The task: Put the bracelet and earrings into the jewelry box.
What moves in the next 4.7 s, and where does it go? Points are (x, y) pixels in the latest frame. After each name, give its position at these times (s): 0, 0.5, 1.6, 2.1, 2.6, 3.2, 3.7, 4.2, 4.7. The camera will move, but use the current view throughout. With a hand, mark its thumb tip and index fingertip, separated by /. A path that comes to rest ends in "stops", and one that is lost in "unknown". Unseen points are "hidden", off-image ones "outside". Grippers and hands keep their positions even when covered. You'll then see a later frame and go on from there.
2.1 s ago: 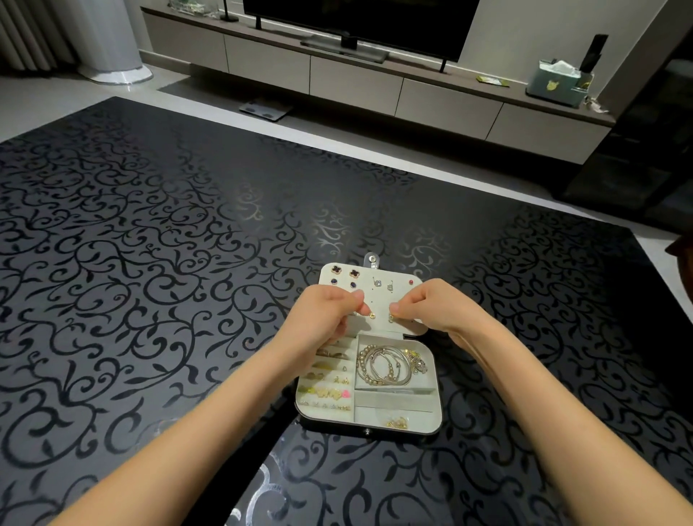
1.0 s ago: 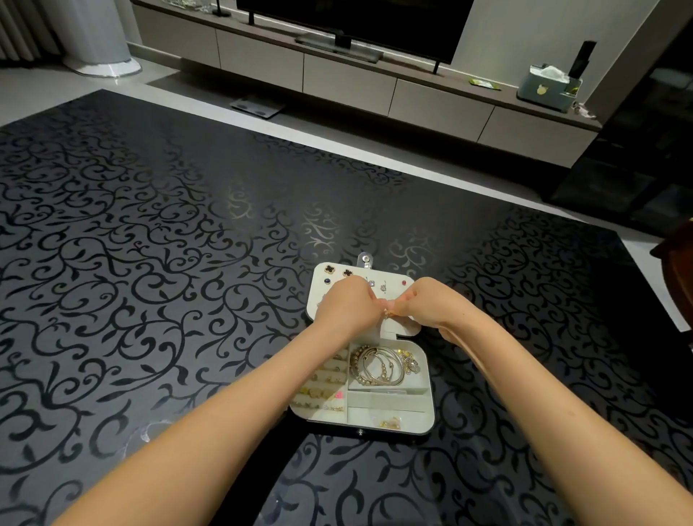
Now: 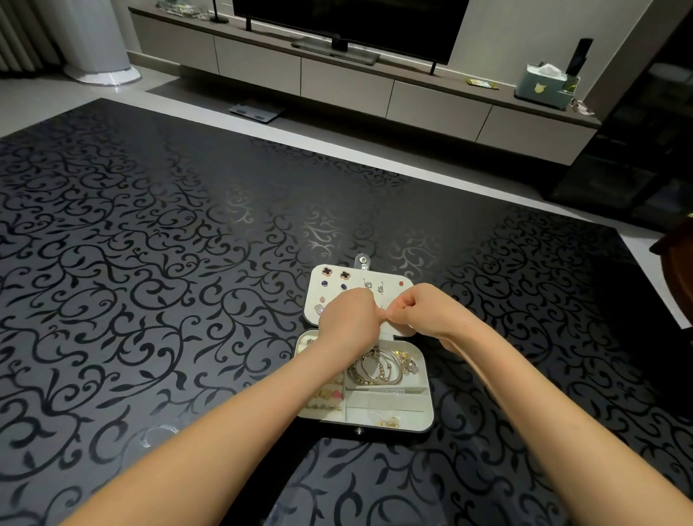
left hand: (379, 305)/(367, 317) (371, 306)/(368, 314) (291, 251)/(284, 259) (307, 238)/(303, 251) (347, 303)/(351, 315) (365, 314)/(366, 328) (367, 318)/(372, 325) stops
right hand: (392, 317)/(402, 326) (397, 323)/(406, 333) (372, 240)/(369, 248) (374, 321)/(380, 251) (384, 325)/(361, 305) (412, 353)/(430, 311) (403, 359)/(415, 315) (409, 364)/(421, 318) (407, 361)/(420, 317)

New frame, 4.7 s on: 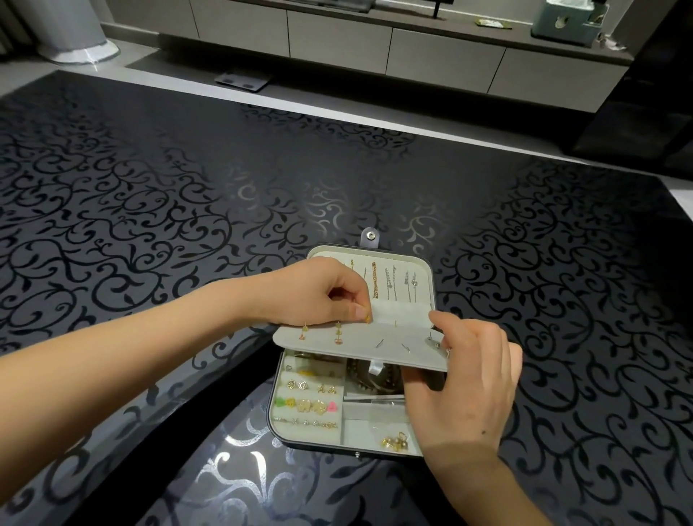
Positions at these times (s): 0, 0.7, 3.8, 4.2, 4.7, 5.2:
right hand: (421, 359)/(435, 308) (420, 357)/(433, 308) (355, 337)/(359, 316) (353, 342)/(350, 332) (360, 347)/(353, 330) (353, 333)/(350, 333)

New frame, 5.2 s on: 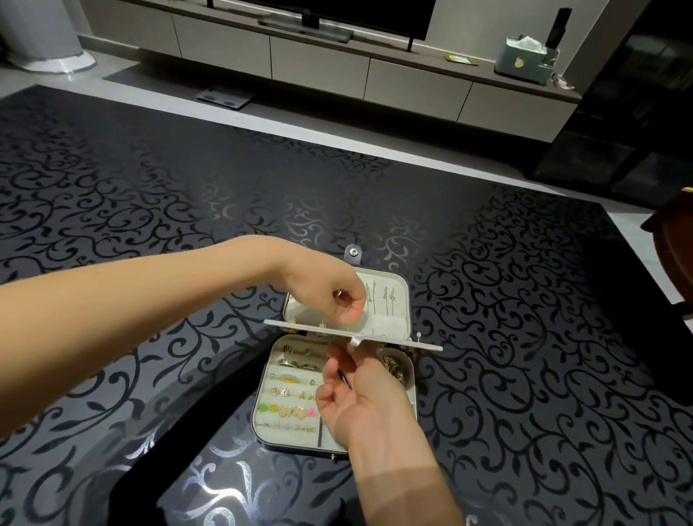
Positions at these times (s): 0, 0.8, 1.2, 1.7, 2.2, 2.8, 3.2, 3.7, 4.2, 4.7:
left hand: (344, 313)/(347, 321) (344, 313)/(346, 322) (355, 315)/(357, 319) (343, 323)/(347, 325) (339, 324)/(343, 325) (352, 321)/(353, 322) (357, 292)/(379, 307) (370, 291)/(388, 300) (350, 254)/(346, 279) (346, 280)/(371, 295)
right hand: (335, 344)/(332, 343) (331, 341)/(330, 336) (336, 362)/(335, 342) (335, 364)/(339, 343) (336, 366)/(339, 338) (337, 358)/(339, 339) (356, 371)/(358, 345) (363, 363)/(366, 356) (363, 372)/(361, 351) (359, 369)/(361, 355)

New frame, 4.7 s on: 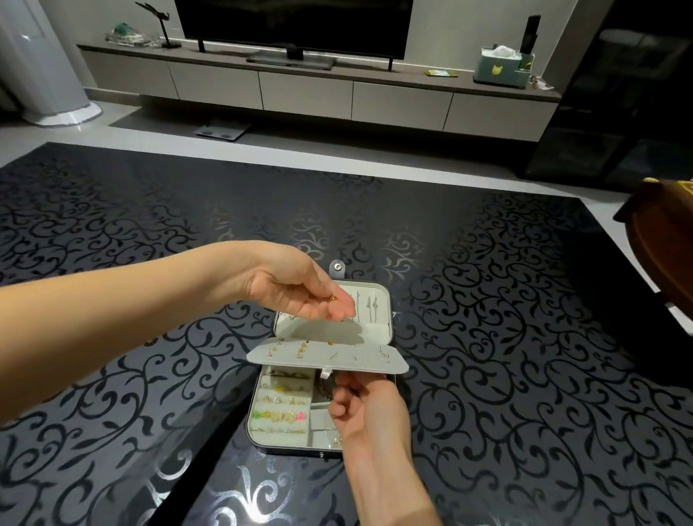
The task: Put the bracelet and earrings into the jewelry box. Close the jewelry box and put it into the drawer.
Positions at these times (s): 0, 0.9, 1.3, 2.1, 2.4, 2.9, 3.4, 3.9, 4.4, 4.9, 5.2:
black jewelry box with white lining: (327, 373) (328, 370) (327, 370) (328, 371) (327, 371) (329, 371) (327, 370) (335, 364) (338, 381) (338, 400) (334, 403)
small gold earring back: (332, 298) (336, 298) (351, 335) (352, 342) (352, 342) (354, 343) (355, 344) hidden hidden hidden hidden
left hand: (326, 296)/(349, 308) (354, 310)/(349, 322) (355, 325)/(358, 335) (359, 333)/(364, 335) (358, 332)/(362, 338) (366, 336)/(379, 336) (286, 271)/(278, 291) (327, 274)/(311, 264) (300, 335)/(303, 311) (298, 353)/(302, 325) (297, 356)/(298, 327)
right hand: (343, 378)/(342, 364) (342, 374)/(342, 362) (340, 375)/(337, 358) (339, 381)/(340, 364) (338, 381)/(344, 366) (342, 381)/(347, 367) (351, 382)/(341, 367) (373, 360)/(364, 379) (371, 410)/(365, 401) (341, 452)/(373, 399) (340, 443)/(370, 401)

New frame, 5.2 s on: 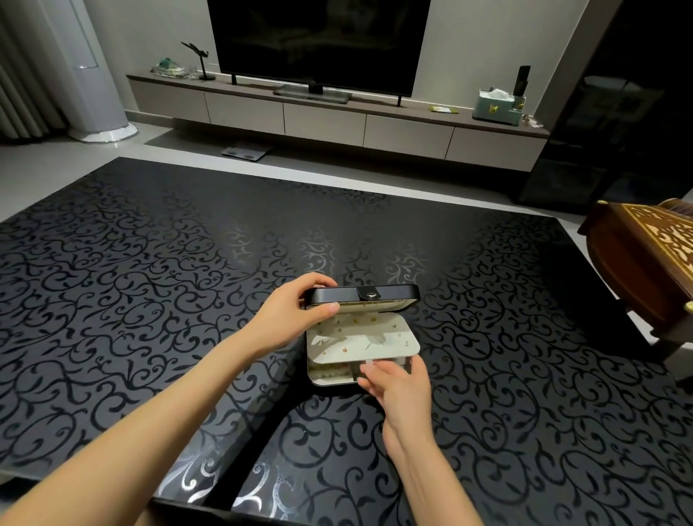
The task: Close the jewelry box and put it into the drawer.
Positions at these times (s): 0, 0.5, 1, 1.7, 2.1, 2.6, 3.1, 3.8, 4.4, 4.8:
black jewelry box with white lining: (362, 339) (365, 345) (359, 344) (368, 342) (372, 343) (372, 345) (359, 355) (392, 315) outside outside
left hand: (339, 304)/(339, 286) (337, 351)/(339, 321) (336, 378)/(334, 350) (362, 385)/(349, 346) (372, 393)/(378, 314) (370, 390)/(378, 317) (322, 347)/(284, 328) (353, 321)/(332, 297) outside outside
right hand: (364, 368)/(385, 343) (372, 367)/(398, 360) (367, 393)/(363, 387) (370, 393)/(368, 395) (370, 380)/(374, 392) (366, 390)/(373, 401) (424, 353)/(430, 349) (441, 320)/(450, 317) outside/(255, 502) outside

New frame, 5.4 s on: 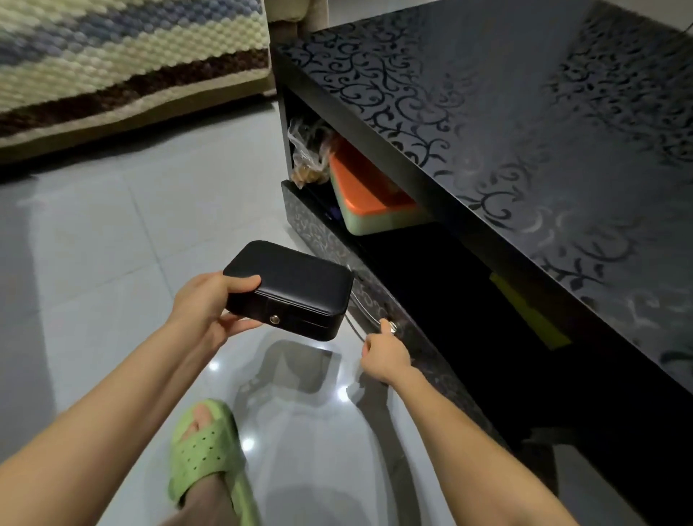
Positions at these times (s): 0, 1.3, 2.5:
black jewelry box with white lining: (288, 290) (414, 443) hidden
black table drawer: (368, 304) (323, 374) (358, 348)
left hand: (262, 285)/(252, 277) (325, 413)/(312, 416) (365, 403)/(372, 360)
right hand: (369, 353)/(369, 357) (418, 414)/(416, 368) (440, 423)/(423, 404)

